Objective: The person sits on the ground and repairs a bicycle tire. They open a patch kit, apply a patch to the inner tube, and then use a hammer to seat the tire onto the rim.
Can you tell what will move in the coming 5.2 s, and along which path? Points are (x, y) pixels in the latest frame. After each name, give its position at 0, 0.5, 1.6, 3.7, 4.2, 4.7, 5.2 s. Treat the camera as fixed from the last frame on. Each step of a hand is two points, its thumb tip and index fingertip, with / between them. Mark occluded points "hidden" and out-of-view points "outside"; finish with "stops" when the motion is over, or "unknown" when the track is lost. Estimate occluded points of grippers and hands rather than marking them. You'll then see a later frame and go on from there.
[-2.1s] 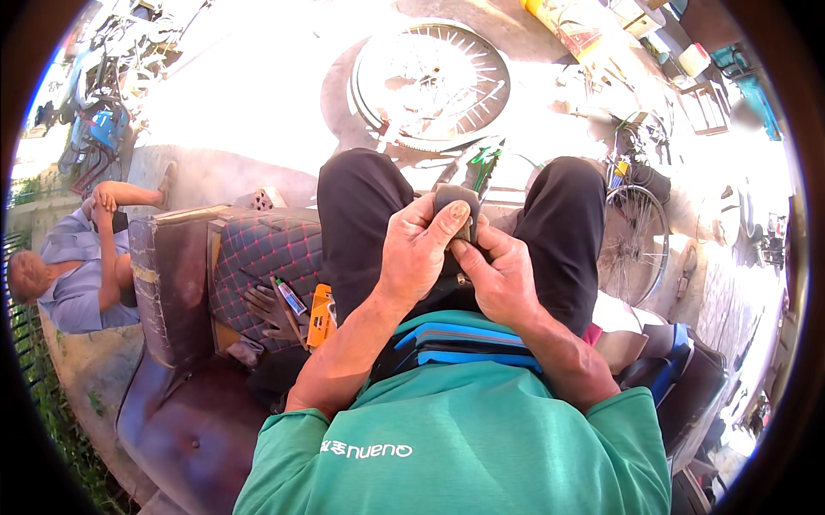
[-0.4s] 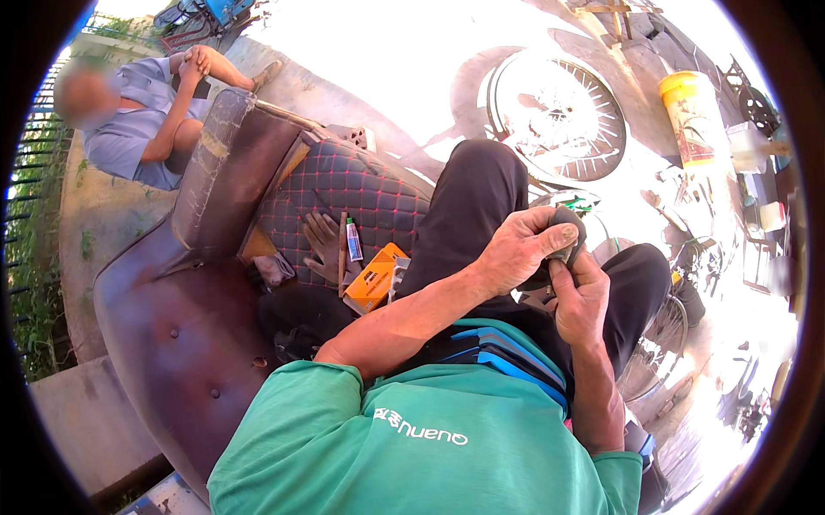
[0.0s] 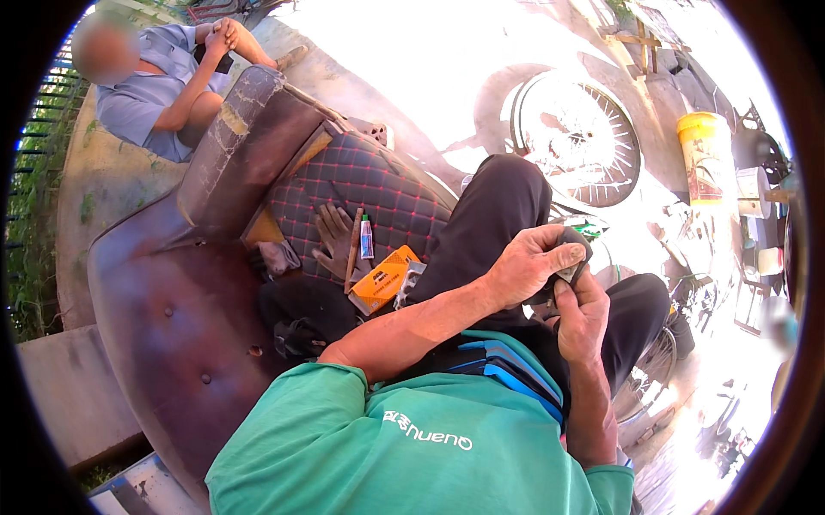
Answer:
black rubber inner tube: (571, 251) (567, 250) (577, 257) (673, 282) (645, 274) (647, 243) (659, 239)
left hand: (577, 262)/(585, 250) (569, 264)/(577, 246) (570, 233)/(583, 240) (626, 175)/(624, 171) (662, 207)/(662, 204) (652, 218)/(650, 215) (663, 230)/(667, 223)
right hand: (562, 280)/(553, 263) (559, 276)/(548, 257) (581, 278)/(572, 270) (669, 277)/(669, 278) (666, 254)/(663, 265) (662, 223)/(660, 226) (678, 228)/(679, 221)

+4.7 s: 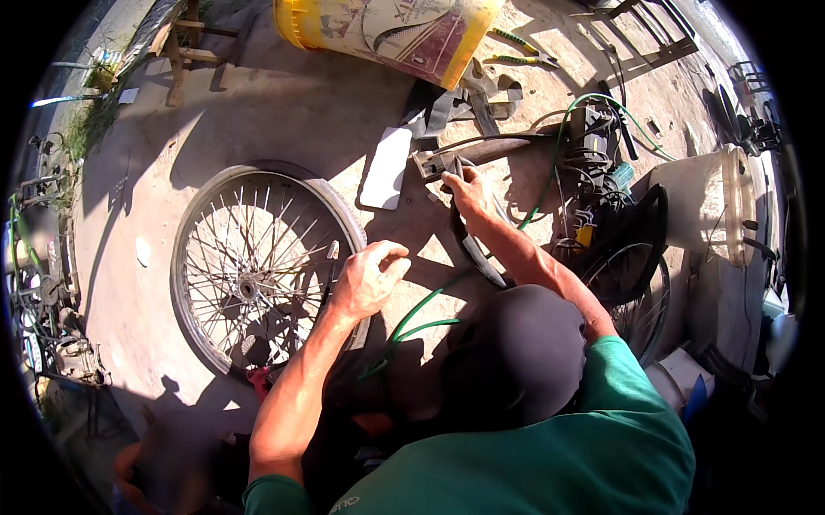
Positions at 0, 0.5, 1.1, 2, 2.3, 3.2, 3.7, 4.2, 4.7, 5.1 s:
black rubber inner tube: (460, 225) (464, 210) (467, 230) (486, 197) (483, 196) (475, 191) (465, 225) (461, 228) (458, 225) (462, 231)
wooden stick tool: hidden hidden hidden hidden hidden outside (396, 254) (423, 229) (429, 208) (450, 174)
left hand: (406, 262)/(403, 251) (447, 221)/(442, 194) (472, 199)/(450, 156) (149, 411)/(134, 387) outside outside (397, 247)/(418, 266) (421, 260)/(409, 248) (408, 242)/(393, 241) (433, 212)/(424, 212)
right hand: (443, 175)/(448, 173) (466, 151)/(457, 134) (466, 166)/(463, 149) (489, 140)/(479, 122) unknown

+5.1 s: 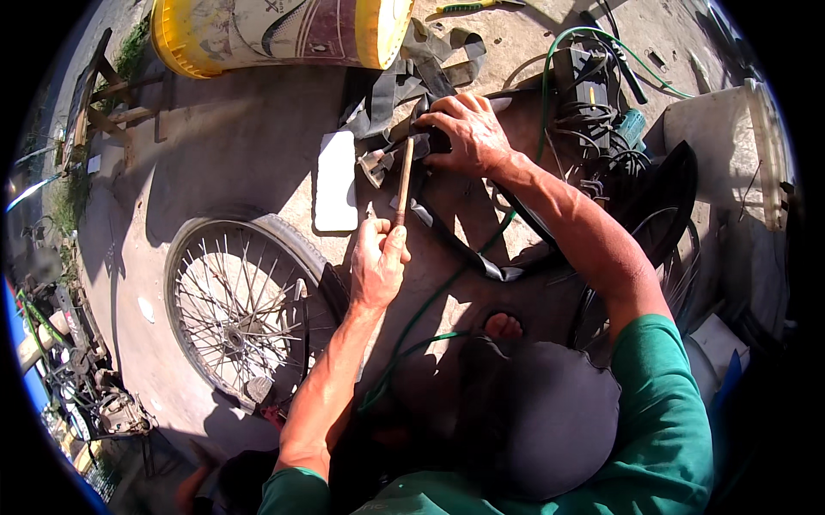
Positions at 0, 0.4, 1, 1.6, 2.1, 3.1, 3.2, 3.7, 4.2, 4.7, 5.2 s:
black rubber inner tube: (445, 234) (444, 236) (440, 235) (442, 236) (441, 233) (441, 232) (453, 229) (431, 218) (231, 251) (216, 375) (237, 396)
wooden stick tool: (405, 180) (374, 135) (386, 149) (410, 180) (394, 144) (400, 195) (419, 239) (426, 310) (426, 310) (426, 310) hidden
left hand: (398, 227)/(391, 225) (397, 229)/(376, 217) (389, 223)/(368, 208) (394, 220)/(382, 207) (388, 227)/(374, 209) (402, 258)/(393, 242) (410, 294)/(401, 274) (333, 314)/(323, 314) (301, 288)/(303, 290) (295, 287)/(296, 285) (294, 302)/(292, 299)
right hand: (435, 158)/(423, 120) (433, 163)/(423, 124) (433, 156)/(423, 114) (435, 160)/(421, 111) (434, 160)/(423, 106) (436, 152)/(419, 103) (445, 149)/(421, 99) (433, 157)/(417, 137) (56, 174)/(96, 143) (150, 356)/(169, 347) (170, 375)/(176, 364)

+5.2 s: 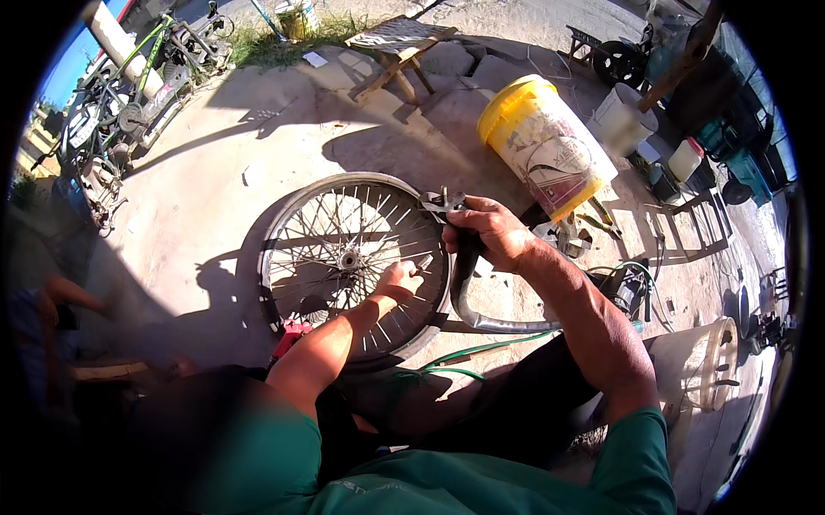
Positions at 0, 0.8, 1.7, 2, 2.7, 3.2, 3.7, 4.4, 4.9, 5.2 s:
black rubber inner tube: (465, 257) (493, 249) (485, 245) (485, 247) (439, 308) (446, 313) (499, 254) (435, 212) (399, 232) (396, 230)
red air inflator with gauge and hose: (291, 335) (283, 327) (282, 325) (281, 329) (273, 342) (292, 338) stops
left hand: (417, 279)/(413, 278) (338, 247)/(337, 228) (341, 269)/(335, 265) (341, 272)/(339, 266) (298, 263)/(299, 242) (301, 358)/(278, 341) stops
right hand: (451, 211)/(446, 214) (390, 241)/(411, 235) (380, 262)/(394, 249) (378, 262)/(389, 251) (396, 251)/(408, 240) (397, 253)/(407, 240) (396, 255)/(404, 239) (391, 256)/(403, 247) (394, 287)/(405, 292) (393, 288)/(404, 294)

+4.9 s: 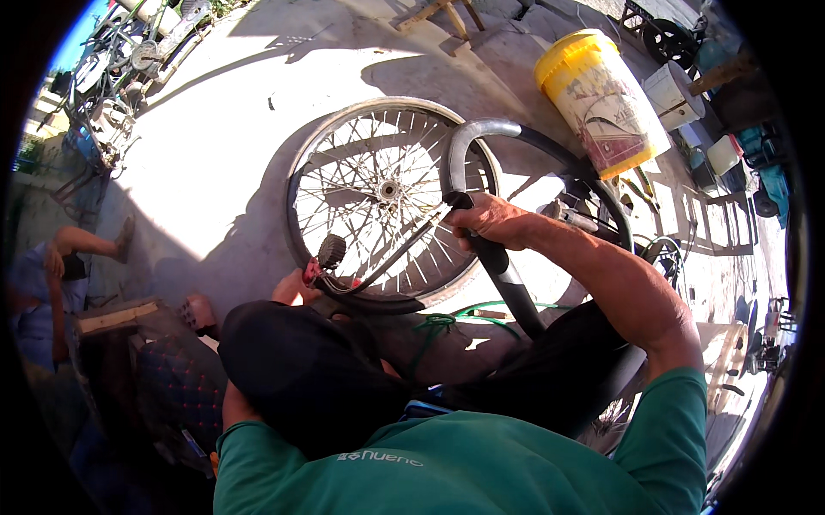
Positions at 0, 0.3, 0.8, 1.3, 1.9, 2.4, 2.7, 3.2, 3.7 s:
black rubber inner tube: (456, 161) (453, 158) (449, 154) (444, 153) (440, 147) (438, 139) (434, 133) (426, 127) (425, 123)
left hand: (320, 293)/(304, 280) (319, 292)/(304, 281) (319, 293)/(303, 279) (319, 296)/(302, 279) (322, 298)/(302, 283) (395, 232)/(366, 210) (410, 202)/(398, 189) (403, 202)/(380, 196) (393, 192)/(371, 186)
right hand: (445, 221)/(456, 228) (444, 222)/(456, 230) (443, 221)/(453, 228) (443, 218)/(452, 217) (441, 215)/(451, 214) (434, 201)/(448, 204) (433, 198)/(451, 197) (418, 194)/(445, 188) (423, 162)/(414, 184)

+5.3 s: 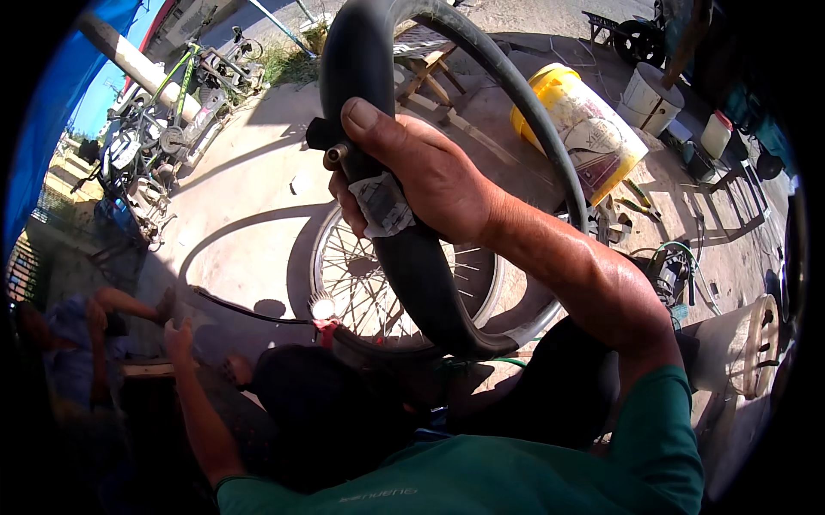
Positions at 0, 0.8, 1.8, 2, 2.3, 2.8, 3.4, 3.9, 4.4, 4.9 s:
black rubber inner tube: (367, 142) (343, 311) (359, 269) (361, 275) (376, 235) (510, 238) (517, 214) (506, 217) (499, 217) (427, 161)
red air inflator with gauge and hose: (325, 328) (327, 310) stops
left hand: (169, 320)/(163, 320) (302, 171)/(304, 174) (251, 177)/(240, 172) (254, 181)/(245, 177) (244, 197)/(239, 199) (214, 219)/(226, 214) (230, 205)/(239, 210) (251, 193)/(265, 184) (184, 191)/(207, 169) (239, 203)/(248, 207)

